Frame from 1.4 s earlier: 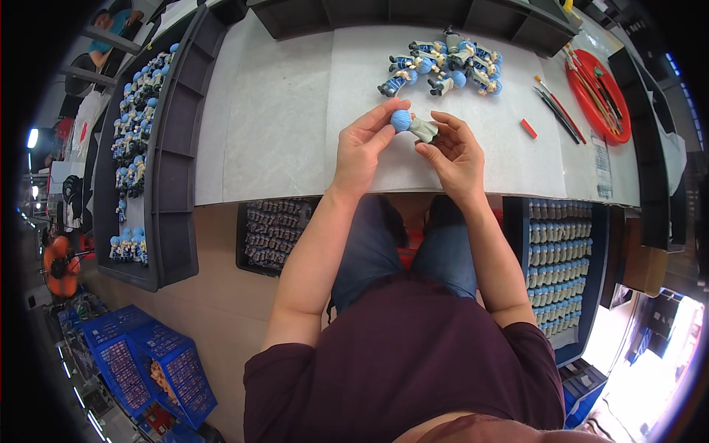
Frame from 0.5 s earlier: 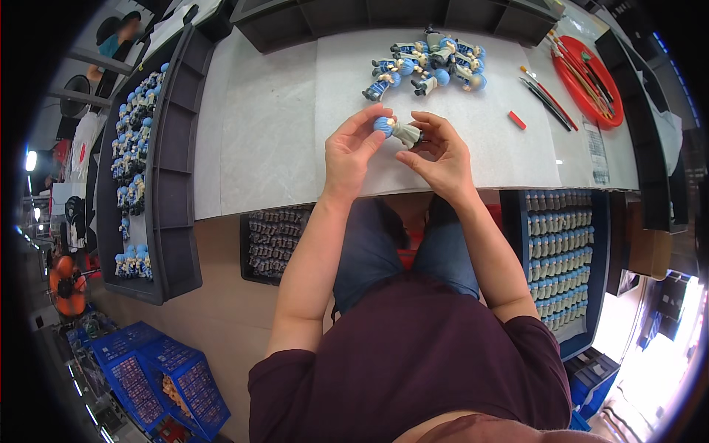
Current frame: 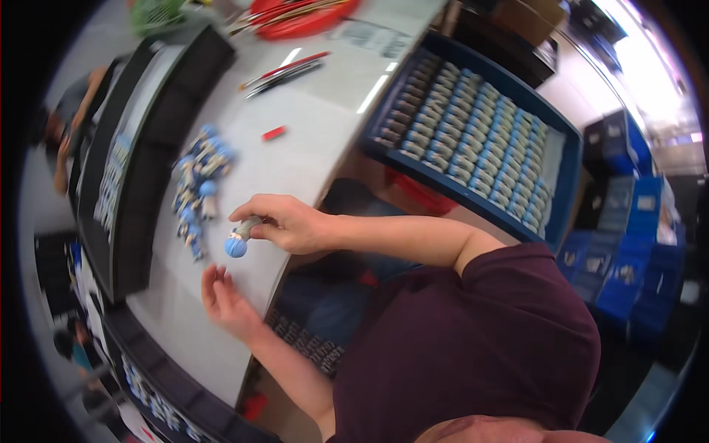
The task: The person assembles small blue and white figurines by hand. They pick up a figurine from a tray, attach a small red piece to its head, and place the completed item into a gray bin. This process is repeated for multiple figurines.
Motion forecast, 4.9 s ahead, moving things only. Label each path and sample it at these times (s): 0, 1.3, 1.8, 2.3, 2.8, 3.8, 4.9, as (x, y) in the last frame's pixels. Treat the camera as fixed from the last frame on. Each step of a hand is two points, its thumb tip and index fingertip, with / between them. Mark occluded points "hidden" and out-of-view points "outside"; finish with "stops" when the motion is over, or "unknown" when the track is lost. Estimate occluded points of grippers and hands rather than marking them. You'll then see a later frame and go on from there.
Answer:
blue-haired figurine: (207, 200) (207, 200) (207, 200) (222, 251) (231, 263) (233, 260) (233, 255)
left hand: (216, 282)/(207, 268) (224, 275)/(216, 264) (236, 263)/(228, 253) (217, 267)/(214, 247) (215, 273)/(209, 257) (218, 271)/(211, 257) (221, 268)/(214, 259)
right hand: (257, 228)/(239, 214) (552, 167)/(553, 157) (253, 196)/(229, 196) (241, 254)/(216, 252) (245, 263)/(231, 249) (252, 271)/(231, 245) (250, 262)/(232, 245)

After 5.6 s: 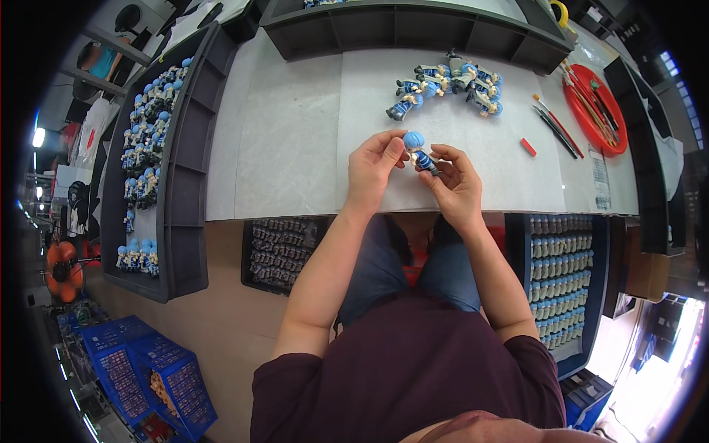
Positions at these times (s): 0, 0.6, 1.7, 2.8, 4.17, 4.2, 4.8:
blue-haired figurine: (420, 154) (419, 152) (425, 157) (428, 165) stops
small red rectangular piece: (527, 146) (527, 146) (527, 146) (450, 151) (501, 140) stops
left hand: (403, 145)/(406, 135) (403, 152)/(403, 130) (415, 163)/(414, 141) (421, 168)/(425, 144) stops
right hand: (424, 174)/(433, 147) (422, 176)/(435, 142) (520, 146)/(531, 130) (450, 152)/(451, 141) (446, 169)/(447, 155) (444, 169)/(444, 157) (491, 141)/(495, 138)

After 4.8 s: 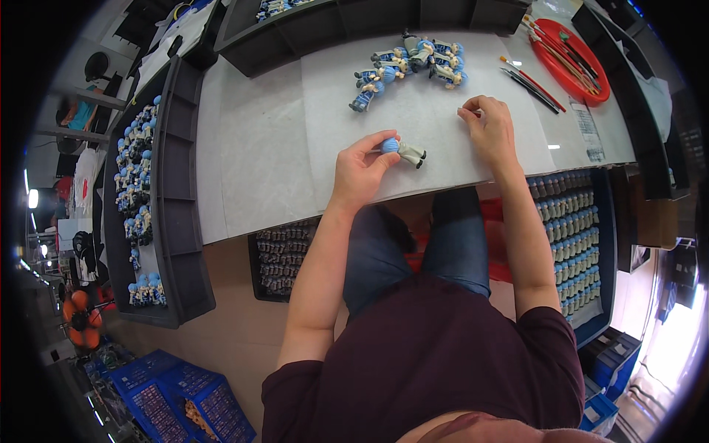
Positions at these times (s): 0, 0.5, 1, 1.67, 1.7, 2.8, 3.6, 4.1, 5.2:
blue-haired figurine: (403, 151) (403, 149) (402, 153) (590, 213) (595, 232) hidden hidden hidden hidden
blue-haired figurine: (367, 96) (367, 96) (367, 96) (367, 96) (367, 96) (367, 96) (388, 134) (392, 144) (388, 148)
small red rectangular piece: (468, 111) (456, 114) (445, 117) stops
left hand: (396, 156)/(395, 133) (398, 157)/(396, 133) (395, 160)/(395, 136) (372, 150)/(372, 128) (373, 150)/(372, 128) (389, 156)/(389, 141) (398, 149)/(380, 117) (378, 141)/(381, 124) (365, 137)/(372, 125)
right hand: (463, 112)/(466, 109) (415, 137)/(416, 135) (443, 116)/(444, 106) (579, 216)/(589, 206) (588, 237)/(597, 230) (586, 298)/(596, 293) (399, 156)/(405, 119) (402, 156)/(392, 135) (390, 172)/(393, 135)

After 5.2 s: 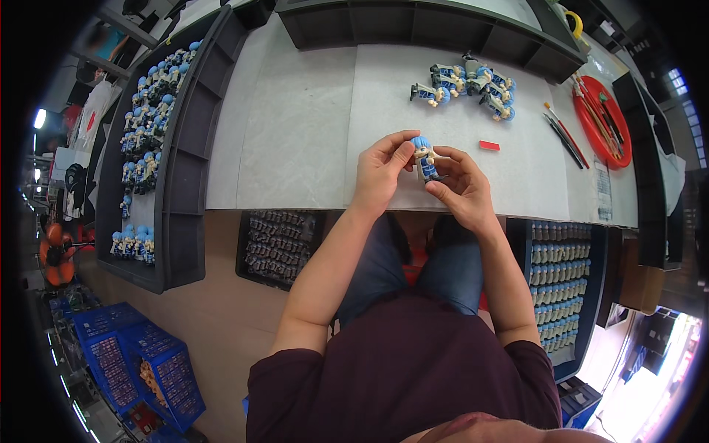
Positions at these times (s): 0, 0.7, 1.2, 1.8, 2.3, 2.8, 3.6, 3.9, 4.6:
blue-haired figurine: (425, 159) (426, 160) (425, 163) (424, 159) (421, 159) (430, 159) (549, 359) hidden hidden
left hand: (411, 143)/(419, 133) (412, 145)/(418, 134) (420, 151)/(419, 137) (413, 158)/(416, 130) (412, 160)/(414, 137) (387, 147)/(394, 132) (376, 135)/(383, 124) (382, 146)/(384, 133) (435, 112)/(429, 89)
right hand: (427, 184)/(436, 149) (429, 183)/(437, 149) (425, 189)/(439, 149) (430, 181)/(443, 144) (428, 182)/(439, 146) (452, 180)/(461, 161) (545, 363)/(551, 361) (544, 358)/(548, 356) (573, 260)/(583, 250)

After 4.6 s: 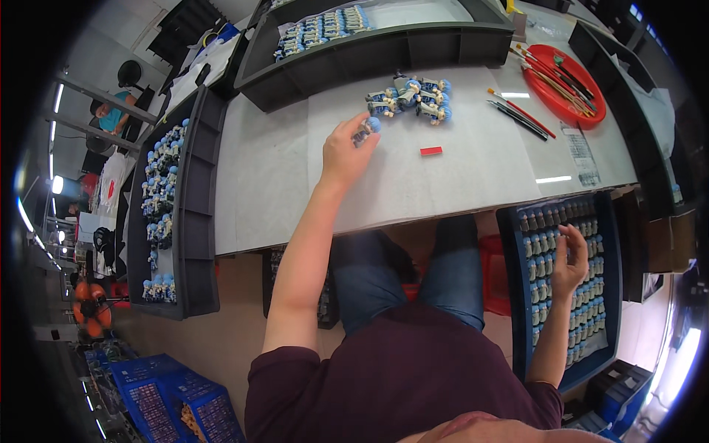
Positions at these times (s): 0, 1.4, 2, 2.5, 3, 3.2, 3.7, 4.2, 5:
blue-haired figurine: (367, 130) (370, 175) (374, 169) (373, 170) (365, 176) stops
left hand: (376, 137)/(367, 118) (356, 166)/(363, 155) (356, 162)/(364, 153) (355, 163)/(362, 152) (341, 168)/(353, 156) (342, 169)/(354, 159) (344, 168)/(355, 157) (341, 167)/(354, 158) (357, 181)/(352, 156)
right hand: (562, 240)/(570, 226) (387, 182)/(383, 172) (381, 186)/(382, 163) (384, 183)/(382, 163) (384, 177)/(376, 165) (384, 179)/(376, 166) (383, 178)/(377, 167) (377, 187)/(375, 166) (386, 193)/(381, 157)

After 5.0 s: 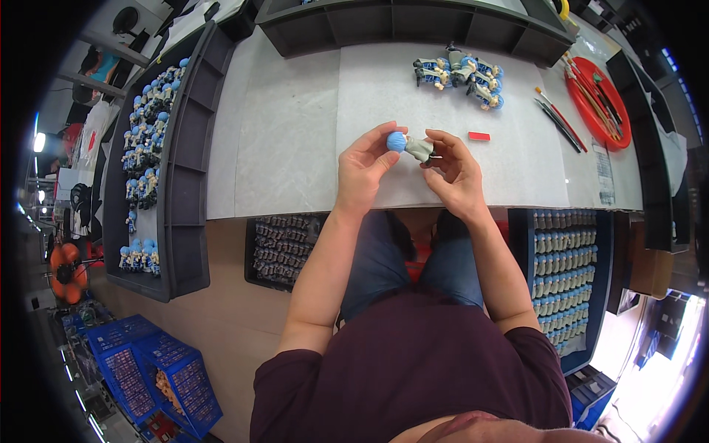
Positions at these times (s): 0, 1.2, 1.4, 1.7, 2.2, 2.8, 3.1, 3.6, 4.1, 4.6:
blue-haired figurine: (411, 146) (428, 162) stops
small red rectangular piece: (479, 136) (485, 130) (484, 136) (462, 153) (453, 149) (456, 142) (456, 149) (450, 145) (449, 147) (455, 148)
left hand: (398, 153)/(395, 124) (427, 176)/(426, 152) (428, 176)/(424, 159) (431, 178)/(426, 160) (433, 173)/(428, 156) (435, 173)/(428, 157) (436, 170)/(428, 155) (437, 172)/(429, 159) stops
right hand: (428, 172)/(429, 132) (493, 134)/(487, 126) (489, 141)/(482, 131) (466, 150)/(467, 137) (445, 152)/(445, 121) (452, 141)/(457, 122) (454, 145)/(460, 129) (447, 148)/(456, 135) (444, 152)/(453, 139) (448, 148)/(458, 137)

